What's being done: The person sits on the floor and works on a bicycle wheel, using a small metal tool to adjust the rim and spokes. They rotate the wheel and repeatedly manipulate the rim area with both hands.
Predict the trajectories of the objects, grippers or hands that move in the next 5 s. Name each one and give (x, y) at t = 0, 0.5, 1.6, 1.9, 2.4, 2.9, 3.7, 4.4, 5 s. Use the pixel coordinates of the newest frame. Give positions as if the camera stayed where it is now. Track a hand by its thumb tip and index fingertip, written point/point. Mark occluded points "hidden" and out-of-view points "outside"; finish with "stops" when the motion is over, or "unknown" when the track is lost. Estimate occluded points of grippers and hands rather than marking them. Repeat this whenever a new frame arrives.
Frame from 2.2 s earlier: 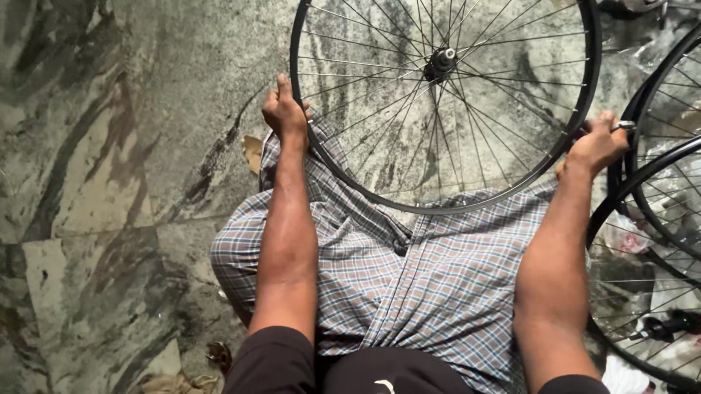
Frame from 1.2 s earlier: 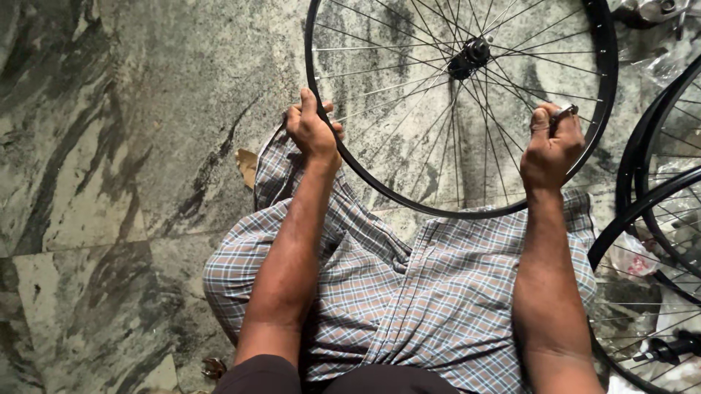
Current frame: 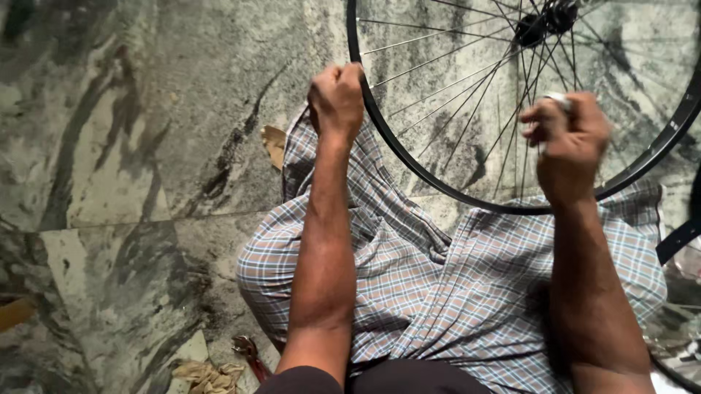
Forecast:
black spoked bicycle wheel: (545, 23) (530, 39) (539, 48) (542, 53) (542, 78) (538, 81) (540, 85) (535, 89) (537, 104)
small round metal spoke wrench: (558, 102) (496, 87) (415, 115) (410, 117) (390, 138) (392, 147) (422, 132) (392, 148) (393, 148)
left hand: (352, 59)/(355, 80) (350, 46)/(336, 38) (367, 54)/(353, 33) (365, 53)/(358, 32) (366, 56)/(363, 33) (370, 57)/(363, 33) (373, 54)/(372, 37) (373, 55)/(368, 35) (378, 64)/(375, 43)
right hand: (549, 95)/(542, 113) (488, 93)/(486, 99) (419, 123)/(413, 111) (415, 125)/(407, 115) (396, 149)/(387, 139) (389, 156)/(396, 147) (411, 150)/(421, 132) (390, 159)/(394, 149) (388, 158)/(392, 146)

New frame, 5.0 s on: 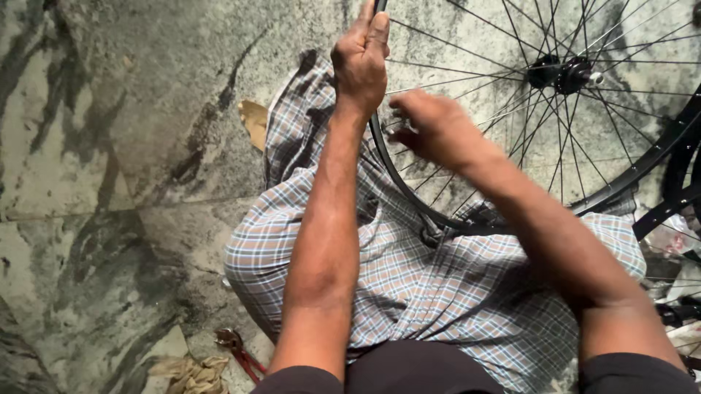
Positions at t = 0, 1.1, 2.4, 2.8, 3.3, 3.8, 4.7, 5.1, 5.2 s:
black spoked bicycle wheel: (560, 73) (561, 82) (549, 86) (553, 81) (559, 86) (556, 87) (556, 80) (555, 81) (546, 84)
small round metal spoke wrench: (395, 123) (390, 129) (385, 124) (414, 116) (389, 137) (392, 133) (401, 130) (422, 110) (406, 122)
left hand: (381, 22)/outside (387, 22)/outside (376, 17)/(381, 1) (371, 10)/(384, 16) (375, 19)/(387, 23) (378, 19)/(388, 24) (374, 15)/(382, 16) (387, 28)/(376, 57) (384, 18)/(376, 33)
right hand: (389, 133)/(395, 119) (389, 141)/(384, 119) (393, 132)/(396, 124) (417, 122)/(421, 121) (397, 139)/(390, 126) (393, 148)/(387, 123) (391, 144)/(388, 120) (409, 126)/(417, 121) (408, 127)/(410, 122)

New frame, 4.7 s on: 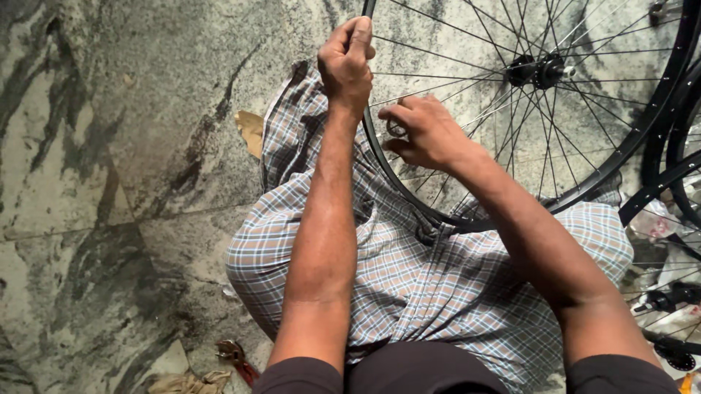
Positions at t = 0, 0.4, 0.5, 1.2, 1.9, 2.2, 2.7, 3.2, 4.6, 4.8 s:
black spoked bicycle wheel: (537, 71) (536, 73) (528, 75) (521, 70) (532, 70) (533, 71) (537, 75) (531, 64) stops
small round metal spoke wrench: (394, 128) (414, 106) (399, 119) (387, 124) (385, 124) (381, 128) (388, 130) (384, 128) (394, 118) (391, 118)
left hand: (363, 20)/(371, 21) (376, 32)/(367, 60) (373, 22)/(366, 38) (377, 15)/(368, 7) (373, 19)/(369, 24) (368, 22)/(366, 26) (367, 26)/(367, 34) (368, 16)/(367, 24) (363, 20)/(362, 30) (362, 21)/(361, 30)
right hand: (386, 142)/(382, 119) (403, 122)/(410, 117) (402, 124)/(403, 119) (385, 132)/(379, 108) (392, 140)/(397, 122) (387, 132)/(390, 126) (389, 131)/(395, 131) (391, 132)/(386, 116) (389, 128)/(402, 117) (382, 131)/(397, 120)

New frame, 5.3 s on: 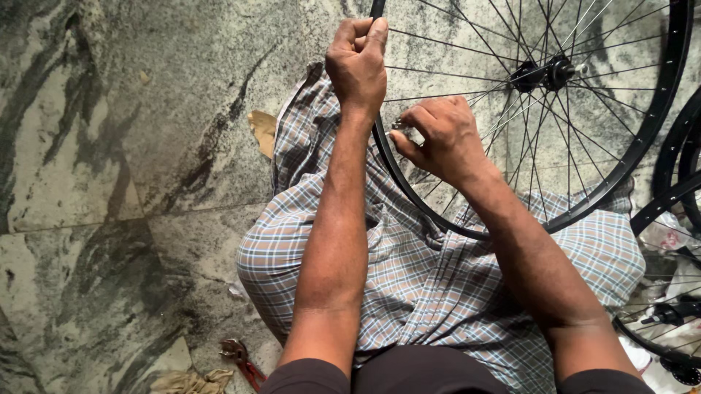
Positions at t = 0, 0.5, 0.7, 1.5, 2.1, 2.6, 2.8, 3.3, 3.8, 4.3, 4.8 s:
black spoked bicycle wheel: (542, 74) (551, 77) (549, 79) (558, 78) (555, 79) (554, 76) (559, 82) (561, 81) (554, 83) (558, 77) (557, 84)
small round metal spoke wrench: (399, 125) (409, 134) (405, 160) (404, 161) (396, 136) (399, 140) (402, 145) (396, 145) (406, 148) (397, 142) (402, 143)
left hand: (381, 22)/(379, 29) (382, 25)/(375, 21) (388, 26)/outside (387, 34)/(377, 1) (380, 24)/(382, 30) (388, 24)/(383, 32) (392, 27)/(384, 36) (390, 28)/(381, 40) (389, 31)/(379, 40) (393, 24)/(382, 39) (391, 34)/(381, 49)
right hand: (394, 134)/(407, 125) (414, 139)/(410, 135) (411, 163)/(405, 152) (413, 182)/(413, 169) (400, 135)/(390, 127) (398, 151)/(396, 134) (404, 150)/(403, 127) (401, 157)/(400, 145) (401, 151)/(403, 136) (402, 153)/(403, 139) (410, 164)/(408, 151)

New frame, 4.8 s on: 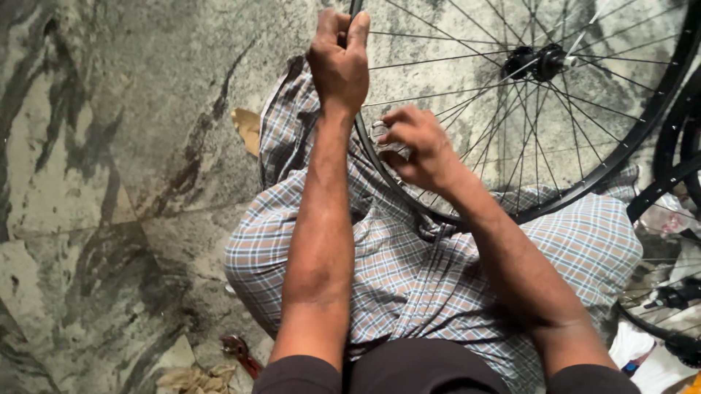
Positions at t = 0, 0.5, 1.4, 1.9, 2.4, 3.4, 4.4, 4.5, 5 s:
black spoked bicycle wheel: (535, 62) (537, 58) (529, 58) (523, 60) (525, 59) (519, 68) (526, 56) (525, 68) (528, 69)
small round metal spoke wrench: (380, 134) (380, 130) (382, 130) (382, 143) (376, 134) (375, 140) (372, 135) (373, 142) (370, 145)
left hand: (360, 20)/(351, 37) (360, 16)/(350, 36) (359, 11)/(349, 29) (358, 12)/outside (366, 11)/outside (365, 18)/outside (361, 23)/outside stops
right hand: (391, 154)/(386, 142) (386, 147)/(386, 137) (372, 134)/(385, 126) (388, 155)/(387, 146) (379, 138)/(372, 123) (382, 148)/(374, 126) (376, 134)/(377, 130) (378, 136)/(380, 130) (372, 149)/(374, 146)

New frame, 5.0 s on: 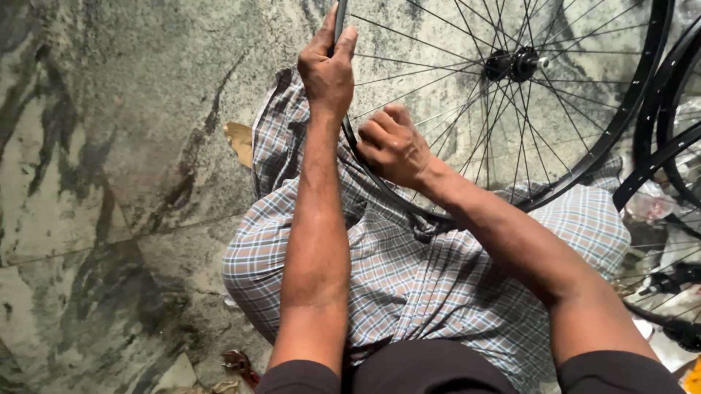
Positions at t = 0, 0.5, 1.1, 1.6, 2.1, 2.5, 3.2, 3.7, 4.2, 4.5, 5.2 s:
black spoked bicycle wheel: (512, 65) (510, 64) (511, 62) (511, 51) (499, 40) (491, 52) (481, 46) (480, 46) (480, 49) (484, 45) (478, 34)
small round metal spoke wrench: (363, 146) (398, 127) (386, 133) (402, 139) (557, 39) (538, 48) (566, 39) (555, 41) (547, 48) (550, 46) (422, 126)
left hand: (349, 28)/outside (341, 35)/(327, 10) (341, 37)/(327, 14) (345, 61)/(311, 35) (463, 170)/(439, 130) (449, 156)/(442, 141) (455, 161)/(432, 140) (446, 155)/(430, 137) (453, 157)/(429, 153) (419, 106)/(410, 97) (299, 55)/(306, 52)
right hand: (365, 149)/(366, 146) (390, 139)/(402, 129) (381, 149)/(389, 140) (399, 154)/(409, 145) (544, 52)/(549, 60) (534, 50)/(540, 56) (586, 33)/(573, 40) (575, 34)/(563, 45) (566, 37)/(554, 48) (568, 39)/(556, 49) (414, 141)/(424, 135)

